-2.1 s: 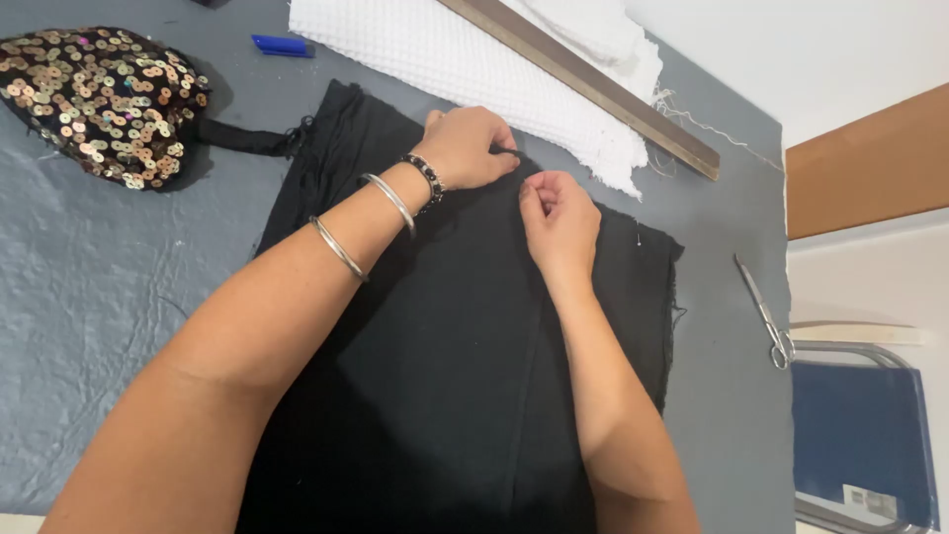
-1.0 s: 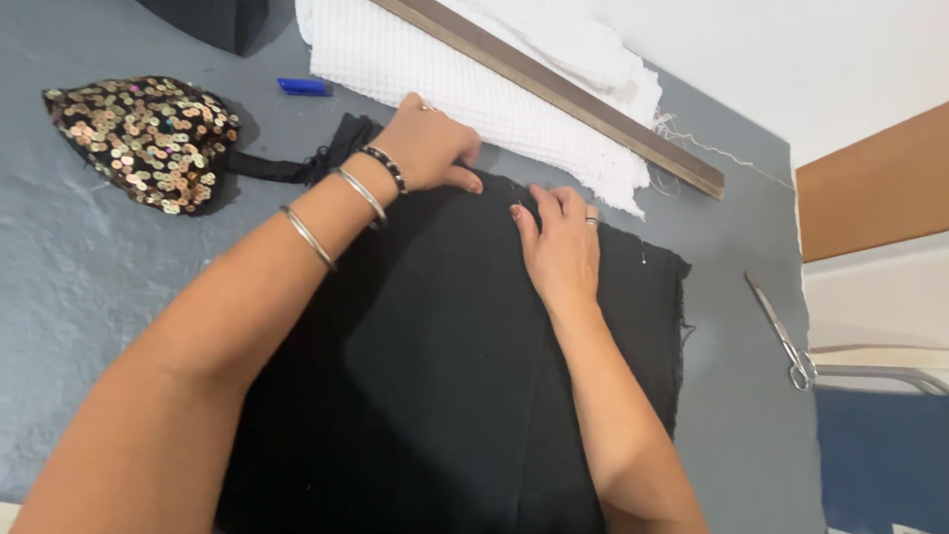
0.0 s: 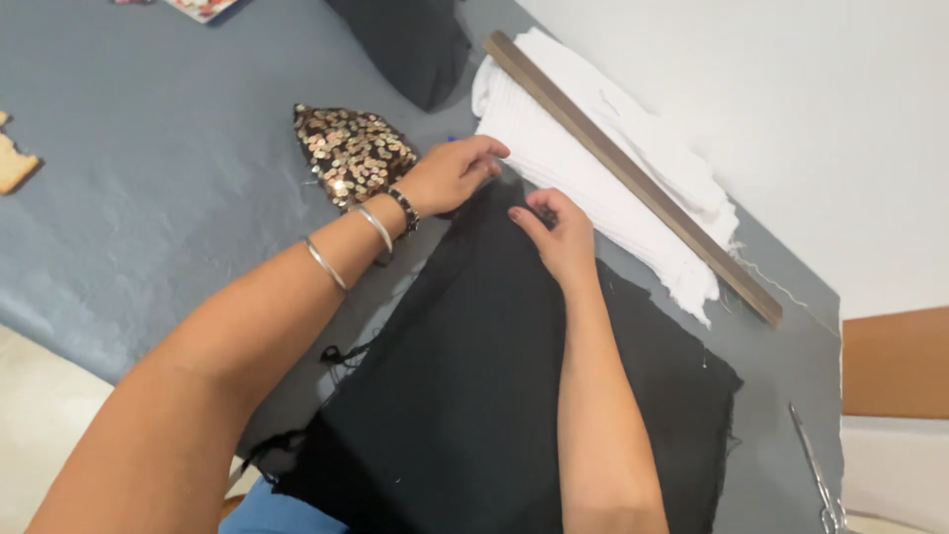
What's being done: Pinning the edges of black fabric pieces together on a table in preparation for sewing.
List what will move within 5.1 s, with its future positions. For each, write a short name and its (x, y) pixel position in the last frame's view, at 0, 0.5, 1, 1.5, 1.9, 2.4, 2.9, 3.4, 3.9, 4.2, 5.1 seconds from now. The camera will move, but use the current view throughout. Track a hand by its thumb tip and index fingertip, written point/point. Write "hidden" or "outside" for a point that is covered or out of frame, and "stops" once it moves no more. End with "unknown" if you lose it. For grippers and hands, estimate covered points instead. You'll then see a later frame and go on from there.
black fabric pieces: (512, 386) (510, 388) (510, 387) (511, 388) (505, 385) (507, 385) (499, 389) (494, 394) (502, 394) (518, 395) (528, 410)
left hand: (484, 168)/(507, 155) (499, 182)/(500, 181) (504, 170)/(508, 167) (511, 207)/(495, 194) (492, 200)/(476, 173) (506, 198)/(495, 177) (508, 193)/(497, 180) (507, 190)/(469, 186) (504, 195)/(492, 176) (507, 199)/(496, 182) (501, 193)/(495, 194)
right hand: (512, 210)/(526, 203) (516, 210)/(529, 206) (510, 192)/(519, 187) (516, 191)/(525, 182) (512, 189)/(520, 179) (525, 182)/(534, 163) (517, 191)/(542, 164) (675, 280)/(682, 289) (680, 257)/(684, 256) (518, 209)/(514, 201) (520, 220)/(522, 217)

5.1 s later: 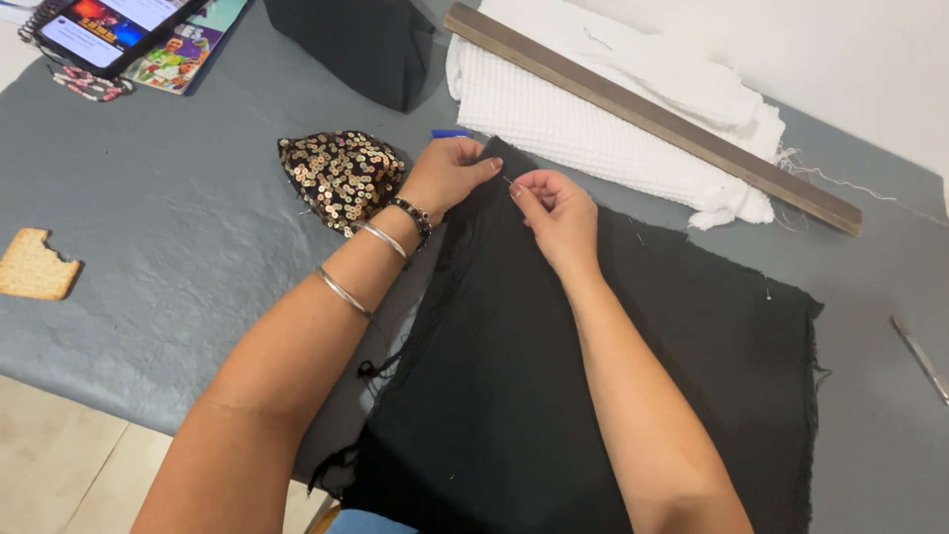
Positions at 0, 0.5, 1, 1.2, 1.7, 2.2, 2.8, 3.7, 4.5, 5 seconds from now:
black fabric pieces: (571, 378) (572, 375) (572, 376) (569, 376) (569, 376) (569, 379) (563, 372) (553, 384) (541, 386) (537, 390)
left hand: (493, 166)/(488, 168) (495, 165)/(489, 163) (502, 181)/(493, 168) (497, 173)/(494, 162) (495, 181)/(492, 157) (471, 174)/(476, 146) (442, 258)/(437, 262) (433, 230)/(423, 239) (438, 259)/(432, 269) (436, 245)/(430, 248)
right hand: (514, 190)/(516, 186) (514, 190)/(516, 188) (512, 188)/(513, 183) (511, 187)/(514, 184) (505, 185)/(523, 184) (510, 194)/(513, 184) (487, 201)/(501, 185) (462, 276)/(461, 225) (452, 273)/(449, 220) (453, 274)/(457, 218)

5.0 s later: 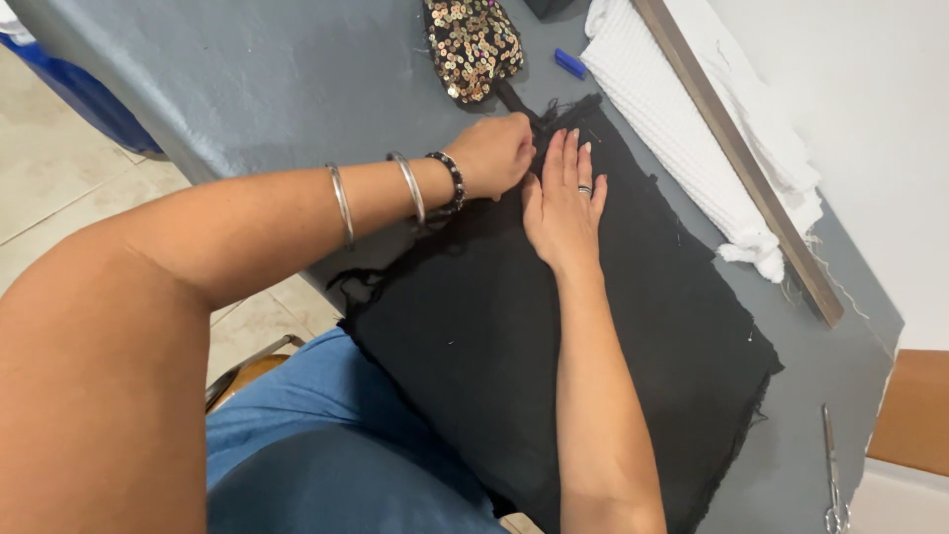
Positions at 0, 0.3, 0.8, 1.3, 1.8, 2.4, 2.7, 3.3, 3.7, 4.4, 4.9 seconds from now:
black fabric pieces: (552, 314) (549, 315) (550, 318) (548, 316) (548, 316) (556, 312) (559, 313) (571, 311) (567, 312) (553, 309) (542, 311)
left hand: (530, 147)/(520, 148) (511, 224)/(510, 186) (507, 195)/(500, 189) (469, 205)/(498, 185) (472, 209)/(499, 180) (466, 207)/(489, 187) (467, 193)/(477, 182) (430, 231)/(463, 229) (427, 272)/(435, 279) (384, 273)/(400, 259) (341, 331)/(328, 322)
right hand: (530, 181)/(557, 135) (530, 181)/(556, 134) (526, 178)/(531, 163) (517, 188)/(529, 138) (528, 182)/(532, 152) (491, 224)/(501, 186) (456, 238)/(480, 181) (429, 259)/(485, 181) (425, 276)/(485, 181) (450, 236)/(479, 188) (413, 284)/(432, 226)

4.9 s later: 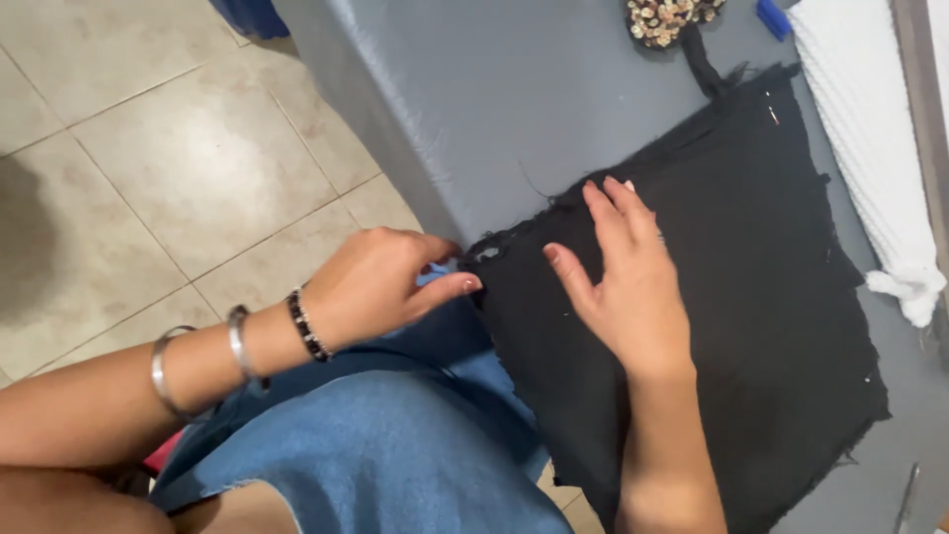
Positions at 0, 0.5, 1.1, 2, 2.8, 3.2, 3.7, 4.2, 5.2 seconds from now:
black fabric pieces: (697, 311) (680, 314) (673, 315) (713, 336) (744, 350) (713, 307) stops
left hand: (471, 280)/(451, 264) (461, 299)/(462, 266) (473, 348)/(486, 337) (515, 297)/(500, 268) (581, 263)/(603, 263) (563, 245)/(588, 239) stops
right hand: (551, 247)/(589, 188) (535, 251)/(585, 180) (574, 264)/(592, 182) (545, 253)/(548, 200) (661, 224)/(671, 195) (694, 142)/(701, 121) outside (775, 27)/(759, 18) outside

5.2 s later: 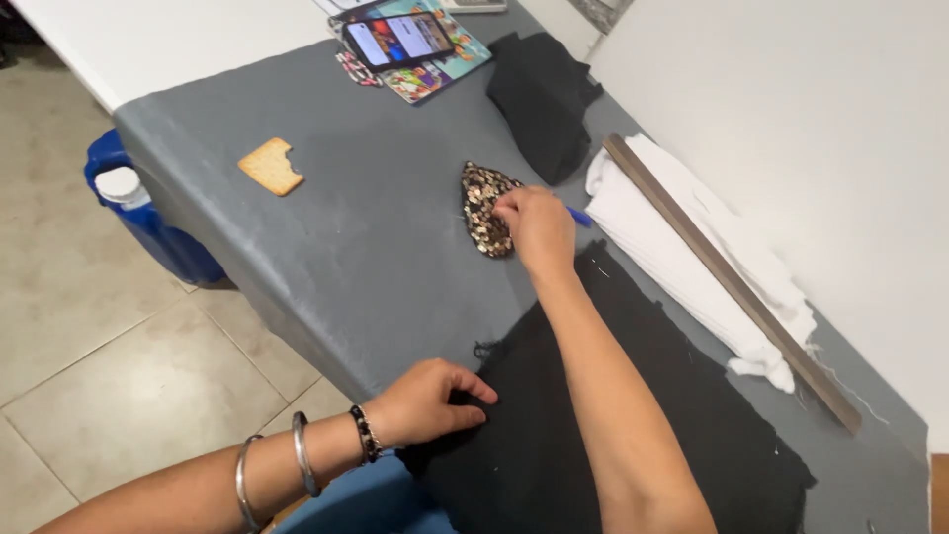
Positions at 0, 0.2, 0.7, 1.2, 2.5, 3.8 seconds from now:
sewing pin: hidden hidden hidden (505, 182) (541, 462) outside
left hand: (482, 415)/(494, 401) (481, 418)/(493, 400) (481, 413)/(490, 396) (480, 420)/(492, 401) (544, 470)/(543, 466) outside
right hand: (499, 212)/(498, 213) (507, 209)/(509, 210) (508, 221)/(508, 218) (509, 185)/(505, 181) (547, 461)/(545, 456) outside

